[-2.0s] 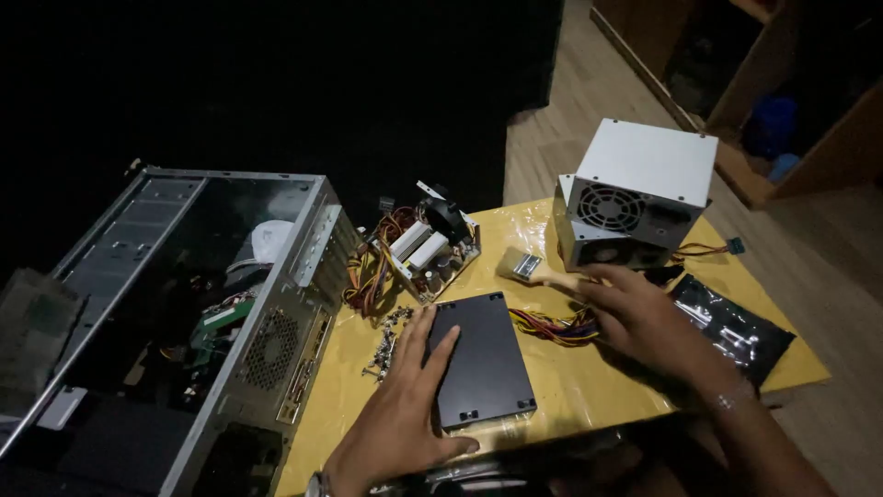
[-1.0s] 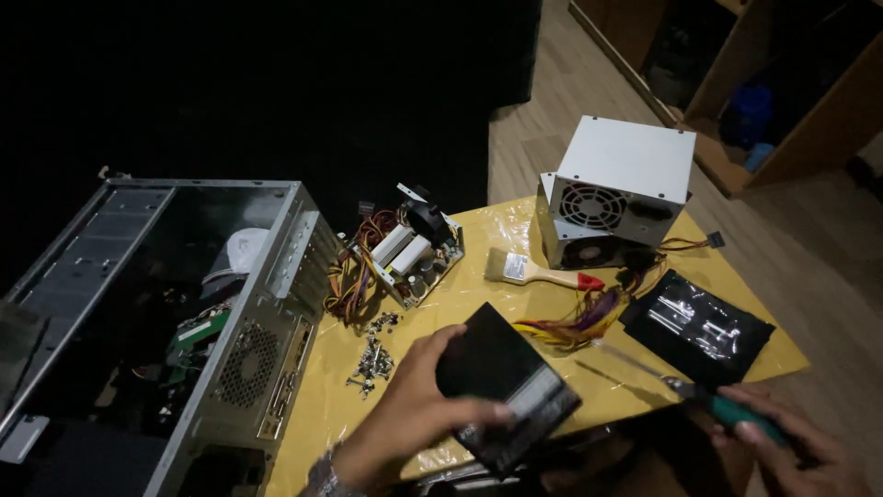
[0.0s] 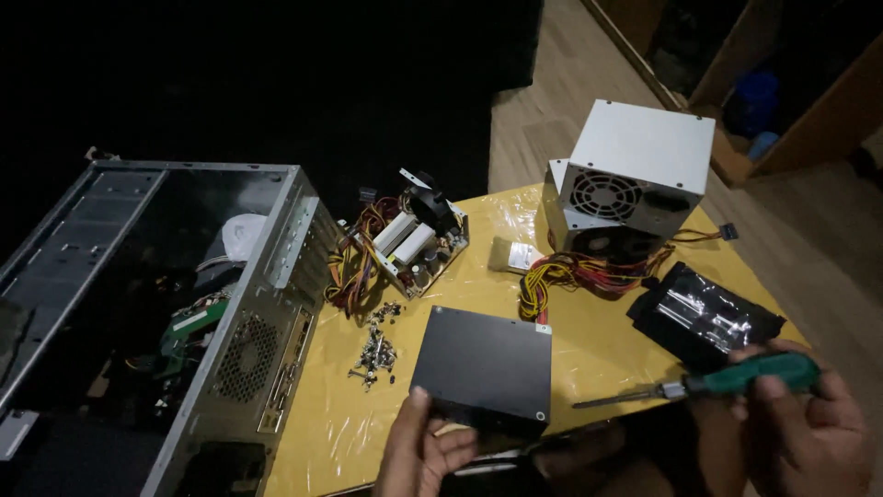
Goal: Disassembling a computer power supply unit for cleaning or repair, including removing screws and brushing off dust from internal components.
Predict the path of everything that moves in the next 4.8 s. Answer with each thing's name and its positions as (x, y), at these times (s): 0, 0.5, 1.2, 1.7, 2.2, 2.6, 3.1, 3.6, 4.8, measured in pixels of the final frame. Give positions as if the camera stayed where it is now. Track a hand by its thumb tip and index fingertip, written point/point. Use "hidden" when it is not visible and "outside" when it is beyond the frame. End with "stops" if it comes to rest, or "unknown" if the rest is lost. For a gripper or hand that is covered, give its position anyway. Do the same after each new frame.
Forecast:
black power supply unit: (483, 367) (497, 363) (493, 351) (493, 342) (493, 342) (496, 327) (504, 326) (486, 323) (486, 323)
green-handled screwdriver: (717, 382) (686, 387) (638, 381) (619, 366) (639, 403) (580, 333) (595, 353) (572, 327) (564, 326)
left hand: (418, 390)/(440, 392) (474, 413)/(439, 369) (558, 398)/(531, 360) (559, 392)/(525, 349) (559, 394)/(528, 352) (550, 399)/(533, 344) (551, 392)/(551, 364) (540, 364)/(516, 364) (559, 359)/(558, 331)
right hand: (763, 377)/(770, 348) (731, 388)/(757, 346) (675, 395)/(711, 346) (644, 378)/(683, 327) (643, 437)/(646, 372) (556, 350)/(564, 285) (602, 352)/(529, 348) (553, 346)/(503, 310) (555, 339)/(517, 321)

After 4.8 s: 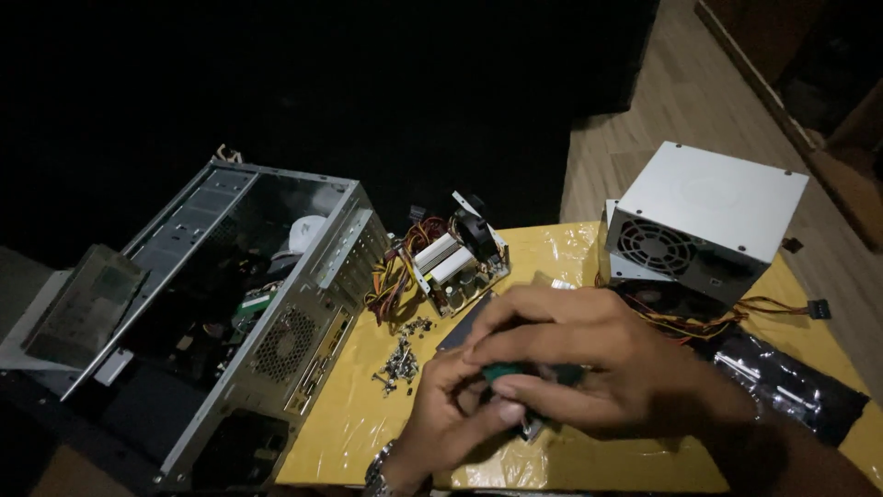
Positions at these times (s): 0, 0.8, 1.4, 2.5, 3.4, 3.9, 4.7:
green-handled screwdriver: (508, 376) (508, 375) (513, 407) (531, 442) (635, 363) (617, 323) (607, 318)
left hand: (523, 406)/(534, 378) (539, 413)/(533, 380) (531, 444)/(545, 408) (514, 436)/(511, 441) (477, 401)/(482, 392) (404, 383)/(403, 373) (534, 436)/(514, 392)
right hand: (495, 385)/(464, 360) (498, 389)/(462, 349) (507, 465)/(471, 397) (532, 484)/(519, 408) (658, 383)/(690, 320) (629, 330)/(655, 274) (599, 329)/(626, 277)

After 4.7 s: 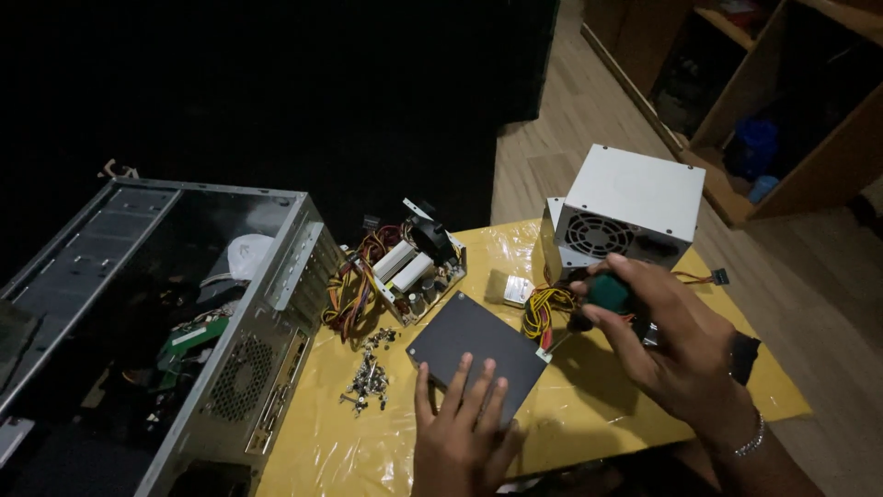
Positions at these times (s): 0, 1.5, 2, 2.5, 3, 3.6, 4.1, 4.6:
green-handled screwdriver: (596, 304) (577, 316) (568, 324) (571, 327) (573, 311) (592, 318) (594, 344) (654, 372)
left hand: (526, 426)/(504, 388) (564, 376)/(558, 373) (565, 377)/(542, 372) (556, 374)/(536, 375) (562, 375)/(547, 369) (543, 386)/(544, 379) (544, 380)/(537, 384) (550, 372)/(538, 372)
right hand: (586, 315)/(613, 264) (569, 315)/(582, 271) (551, 324)/(568, 287) (549, 333)/(566, 279) (587, 311)/(578, 267) (597, 323)/(605, 268) (594, 363)/(610, 303) (687, 368)/(724, 318)

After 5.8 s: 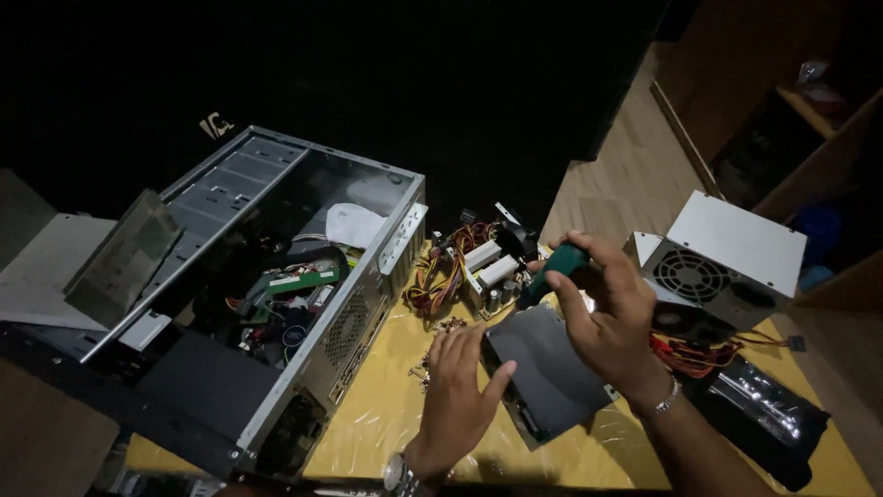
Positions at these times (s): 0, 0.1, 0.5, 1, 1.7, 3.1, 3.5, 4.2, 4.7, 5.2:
black power supply unit: (546, 376) (551, 381) (571, 409) (569, 412) stops
green-handled screwdriver: (549, 277) (555, 283) (570, 336) (562, 342) (555, 356) (549, 343) (553, 348) (549, 360) (557, 385) (552, 384)
left hand: (512, 363)/(487, 324) (519, 375)/(490, 343) (546, 417)/(504, 390) (538, 419)/(505, 390) (543, 418)/(504, 388) (552, 382)/(564, 351) (551, 374)/(551, 362) (555, 383)/(554, 348) (557, 402)/(567, 362) (556, 404)/(555, 381)
right hand: (548, 276)/(568, 239) (553, 286)/(573, 248) (578, 345)/(600, 293) (564, 354)/(583, 301) (541, 366)/(526, 346) (572, 338)/(554, 303) (536, 368)/(559, 321) (569, 364)/(550, 327) (583, 393)/(563, 352) (575, 393)/(562, 349)

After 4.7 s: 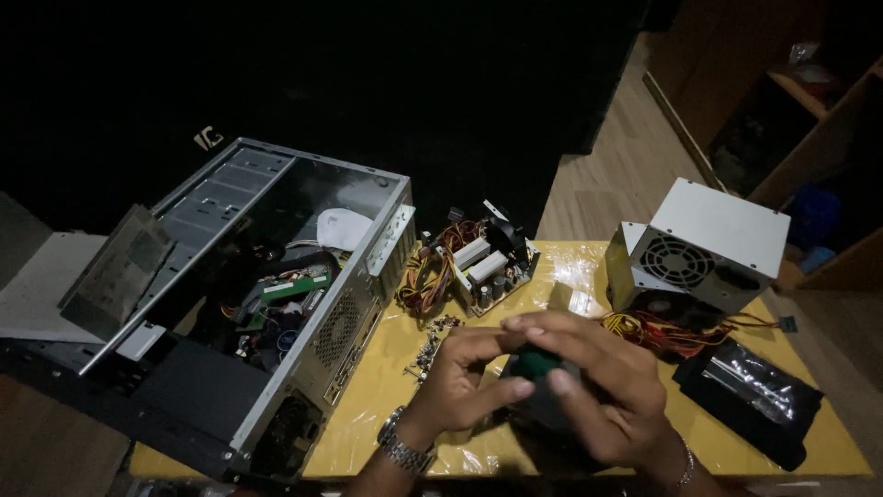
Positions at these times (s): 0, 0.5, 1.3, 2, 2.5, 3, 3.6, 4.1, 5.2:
green-handled screwdriver: (531, 367) (526, 367) (541, 341) (547, 338) (539, 336) (525, 315) (574, 238) (579, 234) (571, 235)
left hand: (534, 384)/(544, 346) (531, 386)/(533, 365) (532, 409)/(537, 341) (501, 398)/(500, 394) (502, 400)/(500, 396) (505, 393)/(501, 388) (461, 360)/(461, 358) (558, 305)/(549, 304) (550, 306)/(558, 309)
right hand: (554, 372)/(531, 334) (547, 373)/(532, 331) (564, 352)/(550, 299) (540, 350)/(556, 292) (535, 363)/(544, 297) (524, 337)/(514, 277) (566, 253)/(564, 210) (573, 245)/(570, 203) (547, 256)/(562, 207)

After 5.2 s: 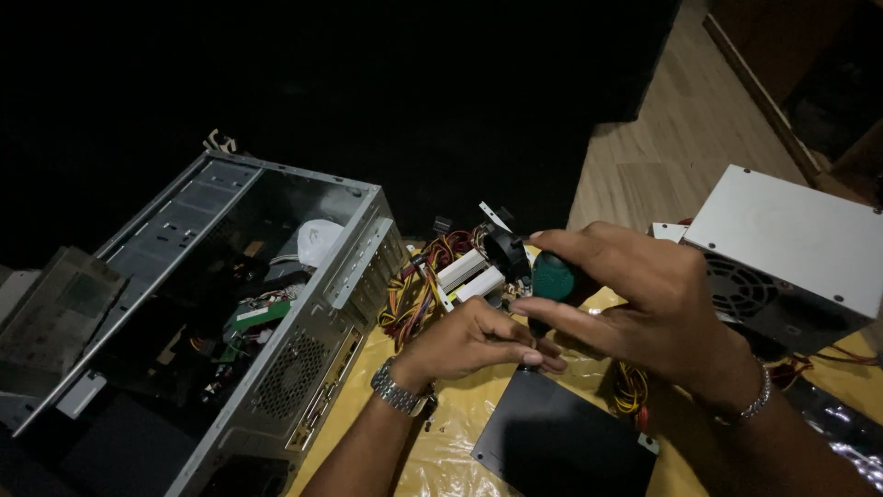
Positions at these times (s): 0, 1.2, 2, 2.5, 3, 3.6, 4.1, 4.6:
green-handled screwdriver: (549, 287) (534, 304) (532, 301) (537, 307) (552, 316) (536, 305) (538, 294) (535, 304)
left hand: (537, 364)/(549, 366) (529, 337)/(537, 317) (541, 338)/(546, 302) (548, 343)/(531, 311) (554, 346)/(544, 313) (546, 350)/(551, 327) (549, 347)/(535, 317) (551, 345)/(546, 313)
right hand: (518, 313)/(536, 248) (537, 303)/(506, 264) (529, 333)/(506, 271) (512, 332)/(512, 277) (524, 336)/(503, 290) (513, 319)/(510, 272) (531, 304)/(509, 237) (522, 315)/(511, 271)

